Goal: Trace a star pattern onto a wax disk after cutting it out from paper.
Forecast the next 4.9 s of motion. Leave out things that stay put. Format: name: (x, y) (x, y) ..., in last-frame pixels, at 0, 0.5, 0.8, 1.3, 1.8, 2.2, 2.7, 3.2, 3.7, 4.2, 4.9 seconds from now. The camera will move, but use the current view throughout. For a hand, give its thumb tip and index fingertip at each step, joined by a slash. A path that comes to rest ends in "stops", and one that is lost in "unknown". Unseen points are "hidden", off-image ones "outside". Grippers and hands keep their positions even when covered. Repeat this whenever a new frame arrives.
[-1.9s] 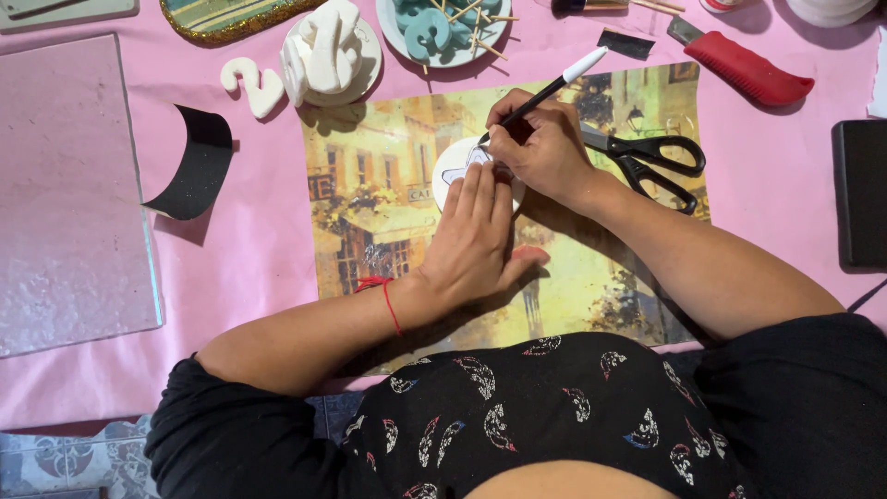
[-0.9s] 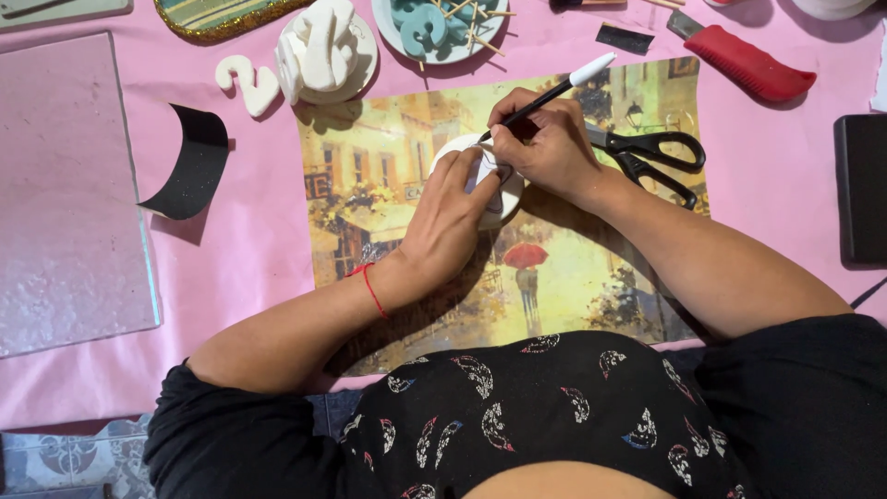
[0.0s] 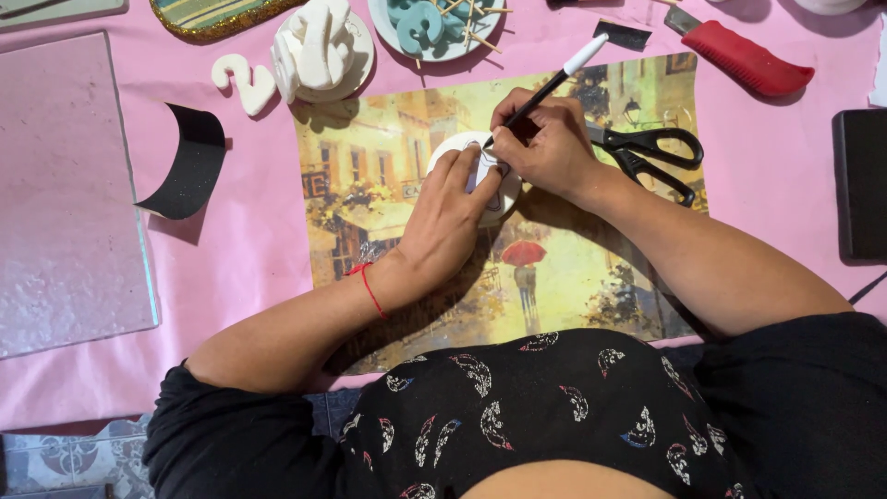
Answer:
black pen with white cap: (545, 91) (544, 97) (542, 93) (550, 108) (552, 106) (575, 95) (576, 146) (571, 156) (589, 153) (597, 150) (592, 156)
left hand: (482, 201)/(492, 173) (482, 201)/(492, 173) (483, 203)/(495, 166) (478, 183)/(503, 160) (477, 185)/(503, 160) (478, 184)/(501, 163) (477, 184)/(499, 163) (474, 182)/(500, 163) (473, 183)/(497, 164) (495, 207)/(497, 167) (491, 197)/(500, 167)
right hand: (500, 134)/(498, 135) (502, 137)/(495, 135) (501, 138)/(496, 137) (496, 145)/(501, 145) (496, 142)/(503, 144) (512, 137)/(514, 137) (513, 155)/(509, 151) (508, 159)/(509, 158) (526, 158)/(524, 163) stops

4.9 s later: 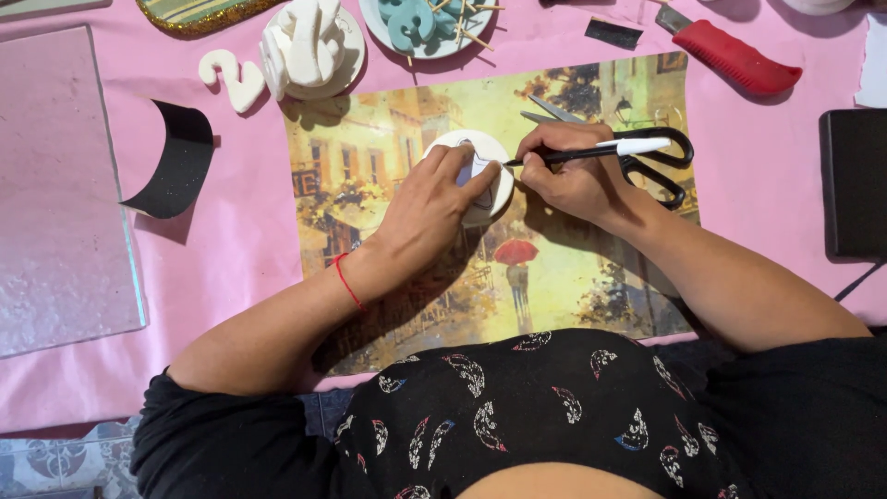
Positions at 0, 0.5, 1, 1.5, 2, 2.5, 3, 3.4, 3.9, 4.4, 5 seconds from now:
black pen with white cap: (588, 152) (586, 150) (583, 155) (577, 150) (581, 143) (586, 129) (594, 160) (580, 162) (575, 159) stops
right hand: (527, 153)/(520, 159) (525, 158)/(518, 163) (520, 168)/(513, 175) (515, 170)/(510, 175) (520, 163)/(513, 169) (524, 153)/(516, 159) (525, 168)/(515, 163) (511, 181)/(511, 183) (505, 184)/(511, 189) stops

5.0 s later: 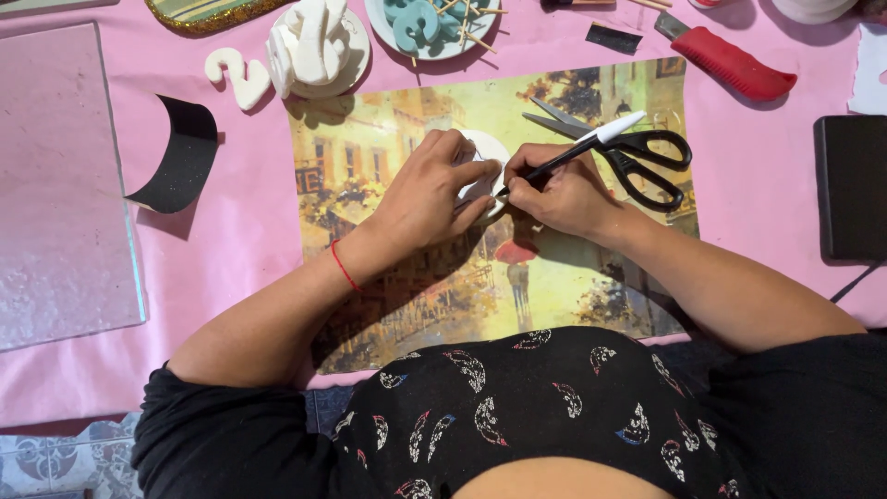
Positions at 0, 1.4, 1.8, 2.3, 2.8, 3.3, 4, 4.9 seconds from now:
black pen with white cap: (570, 154) (573, 163) (564, 167) (581, 158) (548, 177) (551, 172) (553, 169) (539, 183)
left hand: (489, 199)/(497, 166) (487, 196)/(494, 170) (485, 199)/(493, 171) (485, 197)/(494, 170) (466, 196)/(485, 171) stops
right hand: (508, 186)/(510, 192) (509, 197)/(510, 199) (505, 200)/(509, 203) (510, 197)/(510, 199) (491, 199)/(486, 200) (492, 201)/(493, 202) (497, 200)/(498, 205) (495, 210)/(501, 164)

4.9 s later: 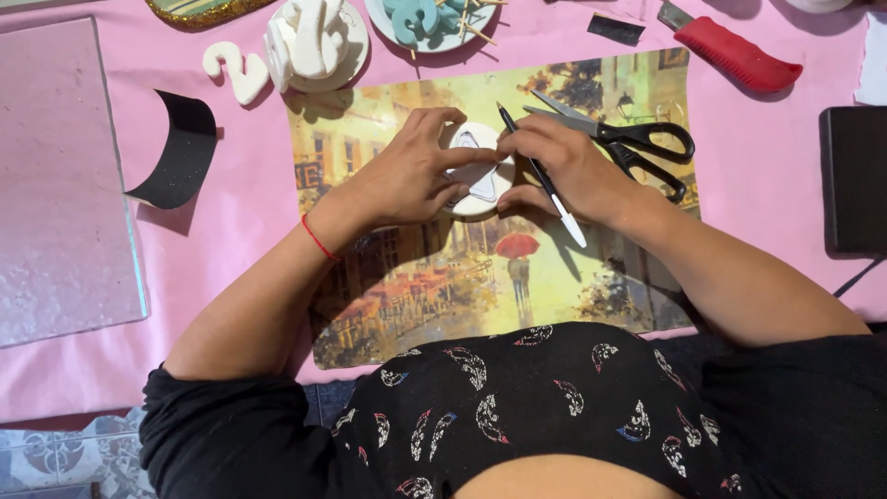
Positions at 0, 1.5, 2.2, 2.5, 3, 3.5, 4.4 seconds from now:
black pen with white cap: (541, 173) (578, 168) (571, 149) (566, 152) (565, 148) stops
left hand: (466, 186)/(491, 153) (487, 194)/(489, 167) stops
right hand: (495, 201)/(502, 154) (535, 147)/(523, 142) (511, 183)/(506, 181) (508, 187)/(503, 184) (509, 186)/(506, 184) stops

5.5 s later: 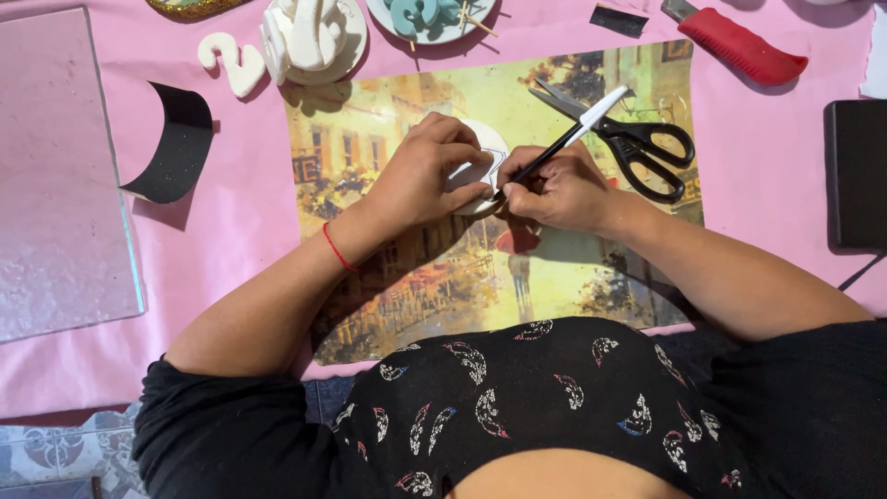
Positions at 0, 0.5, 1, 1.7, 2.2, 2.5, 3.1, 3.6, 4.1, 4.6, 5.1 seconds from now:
black pen with white cap: (559, 143) (553, 154) (560, 149) (549, 163) (545, 160) (544, 155) (548, 142) (548, 136) (571, 151) (537, 168) (545, 163)
white wax disk: (464, 166) (464, 166) (464, 166) (464, 166) (464, 166) (464, 166) (464, 166) (464, 166) (467, 169) (464, 182) (474, 185)
right hand: (504, 188)/(505, 189) (500, 194)/(496, 190) (504, 188)/(499, 187) (493, 193)/(485, 186) (488, 191)/(481, 186) (493, 189)/(486, 186) (499, 191)/(498, 189) (502, 192)/(502, 191) (538, 126)/(528, 116) (498, 178)/(513, 146) (504, 181)/(509, 145)

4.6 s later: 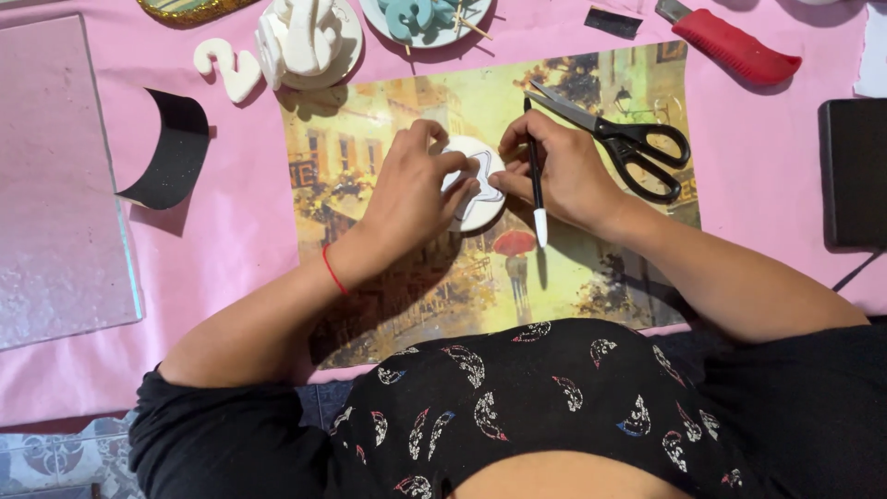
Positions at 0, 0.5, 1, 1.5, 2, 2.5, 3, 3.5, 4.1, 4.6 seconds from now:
black pen with white cap: (534, 169) (542, 163) (574, 153) (581, 174) (576, 176) (571, 179) (564, 186) (564, 184) (571, 181) (556, 191)
left hand: (474, 184)/(470, 172) (471, 198)/(478, 173) (470, 200)/(491, 191) (486, 212)/(485, 197) (481, 210)/(483, 197) stops
right hand: (495, 178)/(510, 147) (501, 182)/(506, 146) (536, 134)/(523, 130) (510, 195)/(506, 190) (502, 196)/(503, 197) (500, 197)/(502, 200) (497, 209)/(499, 213) (497, 207)/(500, 211) (495, 220)/(495, 224) (492, 219)/(492, 221)

